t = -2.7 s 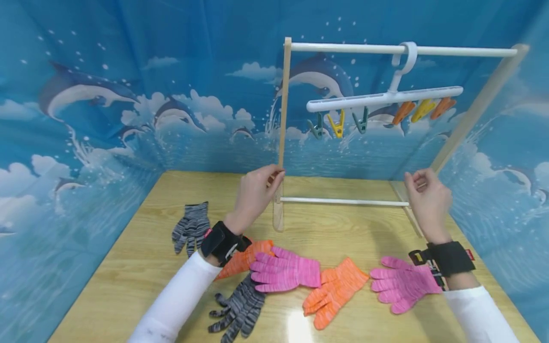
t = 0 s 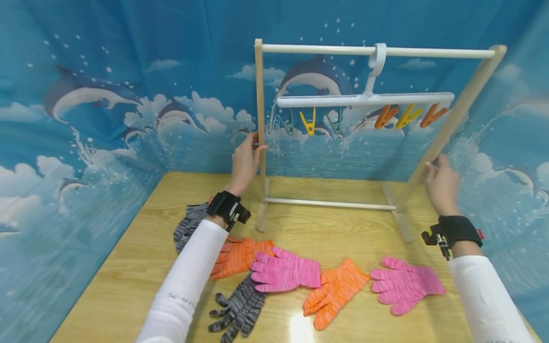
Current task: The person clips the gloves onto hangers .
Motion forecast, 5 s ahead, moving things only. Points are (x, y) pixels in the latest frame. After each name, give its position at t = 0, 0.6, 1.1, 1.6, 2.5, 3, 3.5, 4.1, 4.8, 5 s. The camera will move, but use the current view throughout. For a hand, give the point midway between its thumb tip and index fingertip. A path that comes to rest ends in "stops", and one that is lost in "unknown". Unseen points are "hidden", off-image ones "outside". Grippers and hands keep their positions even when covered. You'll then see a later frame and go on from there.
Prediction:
wooden rack with white rails: (348, 131) (338, 131) (328, 132) (321, 133) (315, 136) (311, 137) stops
white hanger with colored clips: (365, 99) (355, 100) (342, 100) (339, 101) (335, 105) (324, 105) (327, 106) (321, 106) stops
left hand: (264, 140) (253, 141) (243, 140) (236, 143) (229, 146) (224, 148) (222, 149) (221, 149) (213, 136) (230, 135)
right hand: (427, 158) (418, 160) (409, 161) (403, 162) (398, 165) (396, 166) (393, 167) (392, 167) (392, 167) (396, 172)

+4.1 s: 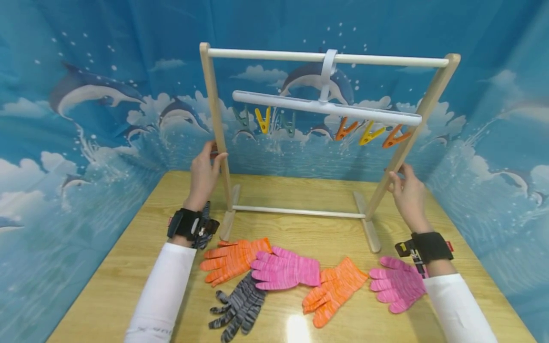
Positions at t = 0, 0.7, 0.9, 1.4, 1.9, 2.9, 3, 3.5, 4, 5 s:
pink glove: (401, 284) (401, 284) (401, 284) (401, 284) (401, 284) (401, 284) (401, 284) (401, 284) (407, 281) (404, 273)
left hand: (224, 148) (216, 135) (234, 134) (340, 139) (383, 149) (426, 146) (428, 148) (431, 155) (425, 157) (417, 161)
right hand: (391, 168) (391, 168) (395, 172) (395, 190) (384, 203) (410, 231) (411, 236) (428, 262) (430, 277) (417, 249)

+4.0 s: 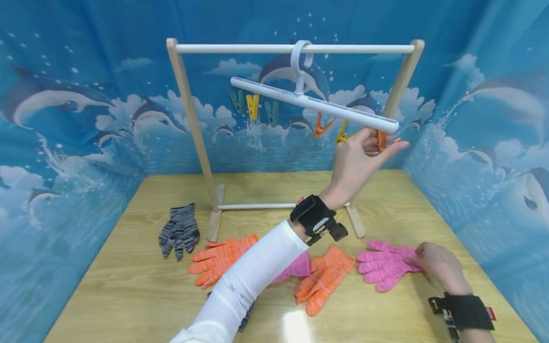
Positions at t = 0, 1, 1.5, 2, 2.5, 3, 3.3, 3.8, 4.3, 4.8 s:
pink glove: (389, 263) (386, 256) (380, 235) (371, 209) (369, 201) (370, 196) stops
left hand: (397, 144) (390, 148) (390, 148) (389, 150) (387, 148) (385, 147) (383, 146) (381, 145) stops
right hand: (411, 257) (397, 232) (389, 213) (382, 193) (378, 178) (377, 170) (375, 169) (376, 168) (377, 166) (378, 163)

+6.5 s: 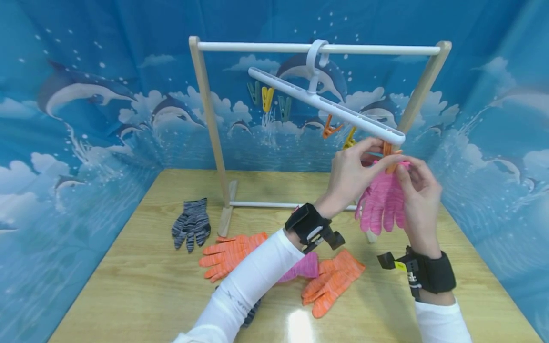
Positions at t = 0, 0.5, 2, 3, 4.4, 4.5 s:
pink glove: (383, 198) (385, 198) (374, 190) stops
orange glove: (333, 281) (333, 281) (333, 281) (334, 279) (335, 272) (336, 268)
left hand: (393, 153) (387, 154) (360, 133) (366, 133) (362, 136) (362, 137)
right hand: (397, 163) (400, 168) (380, 213) (353, 259) (350, 253) (350, 247)

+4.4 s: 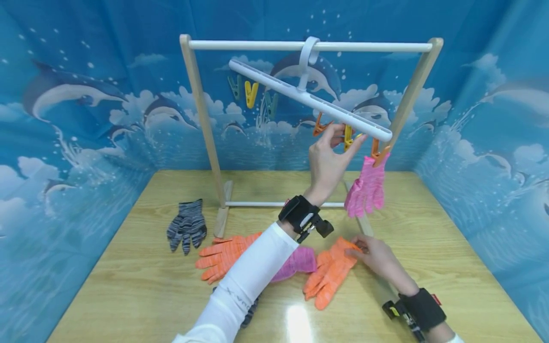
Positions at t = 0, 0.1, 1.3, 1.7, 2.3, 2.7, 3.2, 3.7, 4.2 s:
orange glove: (332, 271) (333, 266) hidden (340, 205) (339, 188) (335, 182) stops

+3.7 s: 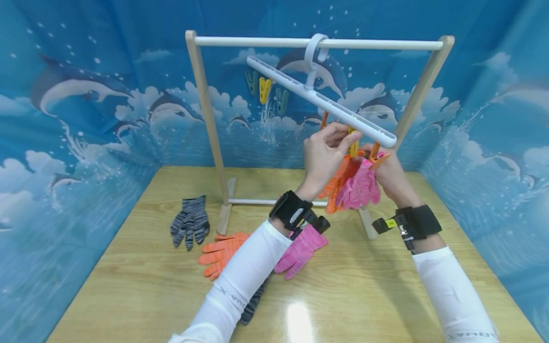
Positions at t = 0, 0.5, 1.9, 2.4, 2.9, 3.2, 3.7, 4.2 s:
left hand: (356, 134) (355, 134) (355, 138) (352, 141) (338, 137) (324, 132) (320, 116) (334, 117)
right hand: (353, 154) (356, 148) (356, 147) (357, 159) (362, 175) (361, 187) (354, 205) (334, 211)

